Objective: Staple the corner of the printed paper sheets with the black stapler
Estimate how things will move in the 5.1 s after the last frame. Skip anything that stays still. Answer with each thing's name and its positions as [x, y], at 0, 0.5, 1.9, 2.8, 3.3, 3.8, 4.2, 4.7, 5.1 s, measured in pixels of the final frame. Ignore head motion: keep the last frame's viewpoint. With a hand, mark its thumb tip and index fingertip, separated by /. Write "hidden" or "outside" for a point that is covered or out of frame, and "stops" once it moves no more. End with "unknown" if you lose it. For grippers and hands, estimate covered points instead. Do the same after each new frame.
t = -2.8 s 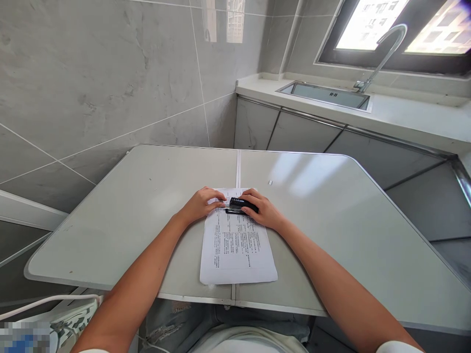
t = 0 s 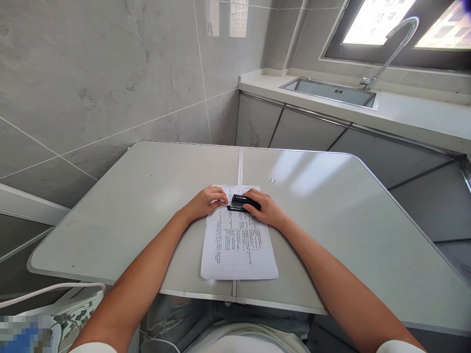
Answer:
black stapler: [244, 203] [245, 203] [277, 186] [268, 210] [265, 212] [262, 213] [261, 213] stops
printed paper sheets: [239, 232] [239, 232] [234, 227] [232, 226] stops
left hand: [224, 202]/[227, 206] [226, 202]/[228, 204] [224, 198]/[230, 194] [245, 227]/[256, 214] stops
right hand: [244, 205]/[240, 200] [244, 205]/[240, 201] [273, 187]/[274, 182] [263, 216]/[259, 213] [259, 218]/[257, 217] [257, 219]/[256, 219] [256, 219]/[258, 220] [256, 219]/[258, 220] [259, 219]/[261, 224]

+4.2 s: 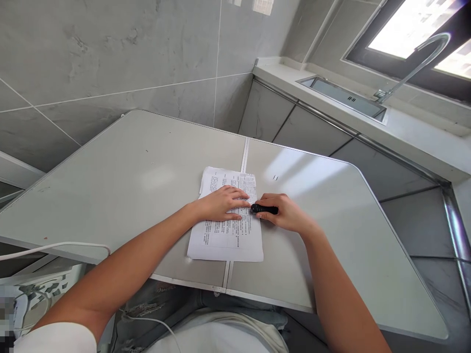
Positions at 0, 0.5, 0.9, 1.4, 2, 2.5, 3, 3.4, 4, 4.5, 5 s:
black stapler: [264, 209] [264, 209] [261, 210] [260, 211] [272, 191] [237, 206] [207, 210] stops
printed paper sheets: [227, 216] [227, 216] [227, 216] [226, 215] [227, 216] [240, 224] [276, 238] [274, 239] [243, 243] [209, 234] [202, 227]
small strip of staples: [276, 177] [276, 177] [276, 177] [276, 177] [276, 177] [276, 177] [276, 177] [276, 177] [276, 177] [276, 177] [264, 176]
left hand: [242, 219]/[252, 208] [242, 219]/[252, 209] [242, 219]/[253, 208] [240, 218]/[251, 207] [228, 178]/[231, 178] [193, 150]/[198, 161] [196, 152]/[201, 163] [199, 153]/[202, 164] [199, 154]/[202, 164] [195, 152]/[186, 163] [197, 154]/[188, 165]
right hand: [257, 213]/[257, 215] [256, 213]/[257, 215] [258, 214]/[260, 219] [255, 215]/[254, 215] [275, 200]/[275, 199] [247, 212]/[245, 210] [297, 208]/[294, 206] [260, 204]/[261, 185] [231, 205]/[232, 184] [210, 191]/[215, 175] [246, 182]/[240, 175]

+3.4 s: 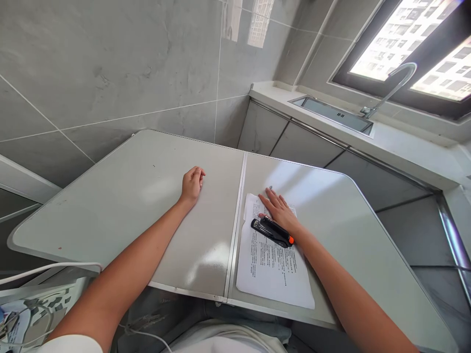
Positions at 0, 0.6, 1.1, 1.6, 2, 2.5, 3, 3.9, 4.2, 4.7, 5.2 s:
printed paper sheets: [274, 248] [244, 252] [211, 244] [205, 237] [205, 237] [205, 237] [205, 237] [205, 237] [205, 237] [205, 237] [214, 235]
small strip of staples: [270, 187] [270, 187] [270, 187] [261, 187] [254, 186] [252, 187] [237, 183] [213, 175] stops
left hand: [202, 168]/[204, 177] [202, 168]/[205, 177] [198, 166]/[190, 177] [201, 168]/[192, 178] [201, 168]/[193, 178] [212, 183]/[210, 188] [212, 190]/[211, 191] [209, 184]/[208, 186] [209, 181]/[209, 185] [209, 182]/[209, 183] [211, 183]/[211, 184]
right hand: [260, 214]/[259, 195] [232, 215]/[233, 195] [212, 202]/[217, 187] [246, 193]/[240, 187] [258, 190]/[253, 187] [254, 189]/[251, 188] [218, 176]/[214, 175] [236, 215]/[237, 210] [235, 217]/[235, 211] [238, 217]/[234, 215] [245, 222]/[242, 218]

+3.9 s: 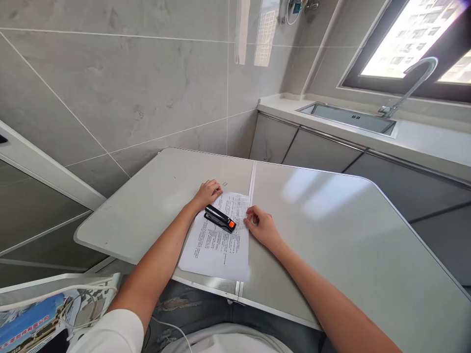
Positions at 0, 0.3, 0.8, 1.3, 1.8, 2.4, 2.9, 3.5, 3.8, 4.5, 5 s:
black stapler: [220, 219] [220, 219] [220, 219] [220, 219] [220, 219] [220, 219] [220, 219] [220, 219] [220, 219] [220, 219] [236, 224]
printed paper sheets: [219, 234] [219, 234] [219, 234] [225, 237] [229, 236] [228, 237] [227, 237] [232, 238] [231, 238] [246, 242] [245, 243]
left hand: [222, 192]/[221, 193] [221, 189]/[221, 193] [222, 189]/[221, 191] [224, 191]/[224, 192] [230, 198]/[233, 193] [228, 194]/[230, 196] [229, 195]/[229, 196] [231, 201]/[235, 195] [231, 200]/[234, 198] [233, 203]/[235, 204] [234, 203]/[237, 205]
right hand: [246, 220]/[247, 215] [246, 222]/[246, 216] [248, 221]/[245, 220] [255, 226]/[252, 222] [256, 221]/[258, 218] [258, 219]/[254, 212] [252, 225]/[247, 218] [256, 224]/[253, 217] [252, 231]/[247, 229] [265, 233]/[261, 233] [243, 233]/[239, 222]

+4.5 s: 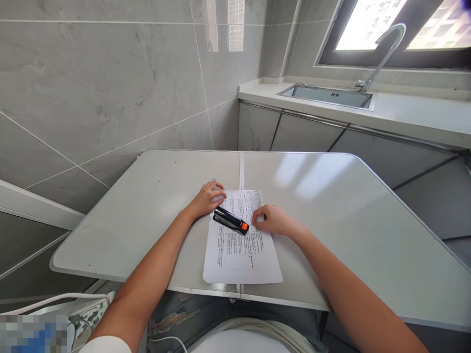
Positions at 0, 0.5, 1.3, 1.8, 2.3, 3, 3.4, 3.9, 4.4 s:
black stapler: [231, 221] [229, 219] [236, 207] [236, 206] [236, 205] [235, 207] [231, 204] [237, 202] [239, 200]
left hand: [223, 199]/[226, 199] [224, 199]/[227, 200] [215, 202]/[225, 204] [223, 217]/[226, 208] [223, 216]/[225, 208] [223, 214]/[228, 202] [219, 183]/[232, 195] [226, 193]/[233, 196] [221, 190]/[227, 192]
right hand: [259, 224]/[255, 225] [236, 228]/[232, 217] [243, 213]/[244, 204] [243, 208]/[249, 206] [243, 207]/[249, 208] [239, 210]/[238, 203] [243, 213]/[232, 213] [245, 208]/[232, 210] [250, 209]/[236, 209]

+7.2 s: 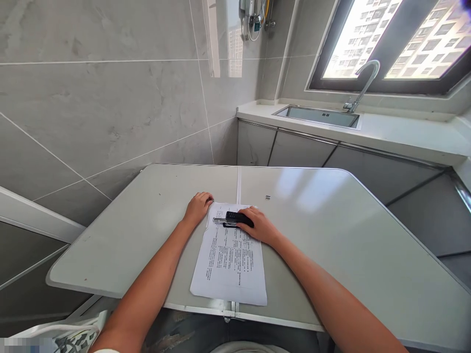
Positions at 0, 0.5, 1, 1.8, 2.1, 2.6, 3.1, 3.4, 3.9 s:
left hand: [210, 201]/[214, 201] [218, 200]/[222, 196] [215, 199]/[220, 195] [217, 200]/[221, 197] [222, 203]/[223, 201] [224, 209]/[224, 202] [223, 206]/[224, 203] [226, 212]/[226, 212] [226, 216]/[226, 216]

